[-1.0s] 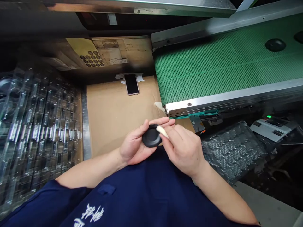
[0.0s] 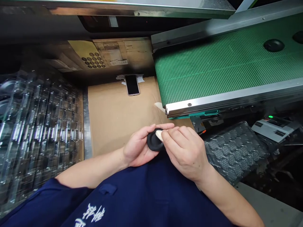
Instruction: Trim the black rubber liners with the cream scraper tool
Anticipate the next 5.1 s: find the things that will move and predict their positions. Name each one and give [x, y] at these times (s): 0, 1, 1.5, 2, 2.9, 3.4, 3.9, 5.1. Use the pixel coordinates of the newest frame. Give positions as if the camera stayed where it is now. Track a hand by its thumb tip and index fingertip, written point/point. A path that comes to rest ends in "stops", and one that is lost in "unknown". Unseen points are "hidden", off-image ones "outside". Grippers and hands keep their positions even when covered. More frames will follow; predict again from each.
cream scraper tool: [160, 135] [187, 144] [165, 148] [181, 142] [166, 137] [166, 148] [160, 142] [196, 141]
black rubber liner: [155, 140] [157, 143] [162, 142] [161, 138] [156, 134] [155, 133] [159, 141] [161, 138]
left hand: [156, 125]/[173, 126] [149, 119]/[177, 124] [160, 128]/[179, 121] [156, 123]/[176, 117] [153, 119]/[171, 119] [147, 115]/[170, 117] [159, 126]/[178, 126] [158, 123]/[177, 118]
right hand: [167, 138]/[163, 136] [181, 144]/[182, 138] [165, 147]/[162, 145] [176, 143]/[174, 139] [169, 140]/[166, 137] [166, 149]/[163, 144] [169, 144]/[162, 142] [194, 142]/[187, 134]

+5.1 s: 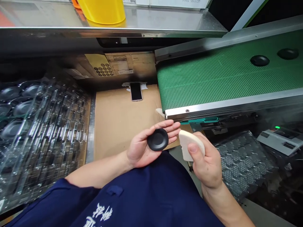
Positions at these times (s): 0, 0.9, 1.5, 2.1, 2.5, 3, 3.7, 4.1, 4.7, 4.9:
cream scraper tool: [190, 144] [183, 155] [172, 165] [168, 166] [158, 165] [153, 171] [171, 184] [177, 153] [175, 153] [203, 153]
black rubber liner: [158, 139] [161, 145] [161, 140] [160, 139] [158, 135] [158, 136] [154, 131] [159, 142] [160, 144] [159, 141]
left hand: [156, 125]/[173, 122] [161, 132]/[178, 131] [159, 127]/[176, 132] [151, 120]/[175, 130] [143, 116]/[172, 125] [143, 115]/[172, 126] [147, 114]/[169, 118] [158, 126]/[177, 125] [160, 128]/[178, 129] [152, 120]/[178, 124]
right hand: [188, 144]/[182, 137] [178, 152]/[172, 142] [169, 158]/[162, 150] [165, 162]/[157, 151] [157, 160]/[148, 145] [153, 163]/[140, 149] [162, 174]/[152, 161] [175, 152]/[169, 138] [176, 154]/[168, 142] [187, 150]/[188, 137]

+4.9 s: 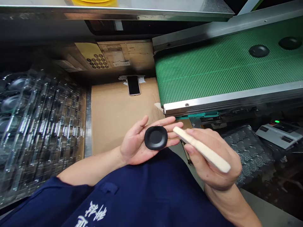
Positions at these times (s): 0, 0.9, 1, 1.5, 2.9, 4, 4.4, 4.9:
cream scraper tool: [202, 149] [186, 152] [191, 152] [165, 161] [161, 153] [177, 153] [199, 149] [216, 142]
black rubber liner: [156, 137] [155, 139] [154, 138] [152, 134] [138, 128] [104, 125] hidden hidden
black rubber liner: [259, 51] [259, 51] [259, 51] [259, 51] [259, 51] [259, 51] [259, 51] outside
left hand: [149, 115]/[176, 119] [153, 125]/[174, 121] [152, 124]/[173, 121] [148, 121]/[168, 114] [146, 134]/[139, 117] [113, 121]/[102, 116] [211, 74]/[219, 54] [261, 56]/[258, 42]
right hand: [185, 147]/[186, 134] [178, 152]/[173, 141] [182, 151]/[178, 139] [164, 158]/[159, 148] [158, 155]/[153, 151] [174, 155]/[169, 151] [196, 150]/[193, 146] [212, 144]/[211, 138]

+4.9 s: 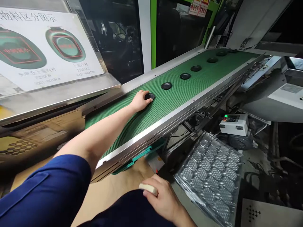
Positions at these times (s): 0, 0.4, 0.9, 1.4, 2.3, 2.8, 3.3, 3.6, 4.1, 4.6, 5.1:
cream scraper tool: [149, 189] [149, 196] outside outside outside outside outside outside outside outside outside
black rubber liner: [150, 96] [102, 189] outside outside outside outside outside outside outside outside outside
left hand: [153, 100]/[150, 92] [94, 199]/[118, 155] [11, 225]/[40, 203] outside/[34, 200] outside outside outside outside [19, 220]/[38, 211] outside/[48, 211] [29, 226]/[53, 209]
right hand: [146, 193]/[142, 186] [146, 195]/[136, 190] outside outside outside outside outside outside outside outside outside

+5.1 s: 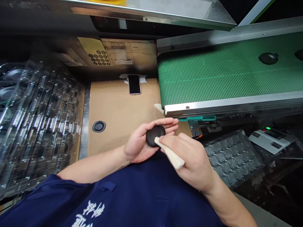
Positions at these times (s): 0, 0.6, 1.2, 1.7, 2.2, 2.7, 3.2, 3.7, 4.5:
cream scraper tool: [169, 153] [180, 146] [172, 154] [172, 152] [185, 154] [170, 161] [169, 149] [169, 156] [164, 167]
left hand: [156, 123]/[174, 121] [154, 117]/[174, 119] [156, 124]/[175, 120] [157, 121]/[178, 122] [152, 117]/[178, 120] [157, 123]/[177, 129] [155, 119]/[168, 130] [151, 116]/[168, 120] [148, 114]/[169, 130]
right hand: [170, 148]/[158, 139] [174, 144]/[171, 133] [175, 153]/[164, 138] [172, 151]/[164, 139] [177, 151]/[176, 139] [168, 157]/[160, 145] [161, 151]/[157, 140] [165, 152]/[161, 141] [157, 165]/[149, 154]

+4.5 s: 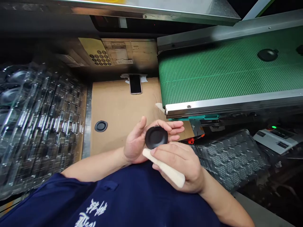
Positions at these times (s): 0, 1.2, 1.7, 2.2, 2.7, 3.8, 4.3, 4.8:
cream scraper tool: [164, 168] [171, 158] [174, 159] [159, 156] [158, 152] [181, 149] [207, 146] [213, 145]
black rubber liner: [156, 137] [154, 134] [145, 129] [135, 128] [129, 125] hidden hidden hidden
black rubber liner: [267, 55] [267, 55] [267, 55] [267, 55] [267, 55] [267, 55] [267, 55] outside
left hand: [148, 114]/[169, 131] [152, 117]/[167, 124] [145, 117]/[161, 112] [150, 136]/[136, 111] [130, 120]/[128, 116] [150, 82]/[151, 73] [263, 66]/[270, 47] [277, 55]/[273, 43]
right hand: [157, 166]/[149, 155] [167, 154]/[161, 143] [166, 159]/[161, 149] [155, 158]/[149, 152] [154, 154]/[150, 150] [178, 153]/[174, 147] [204, 148]/[203, 143] [210, 148]/[209, 142]

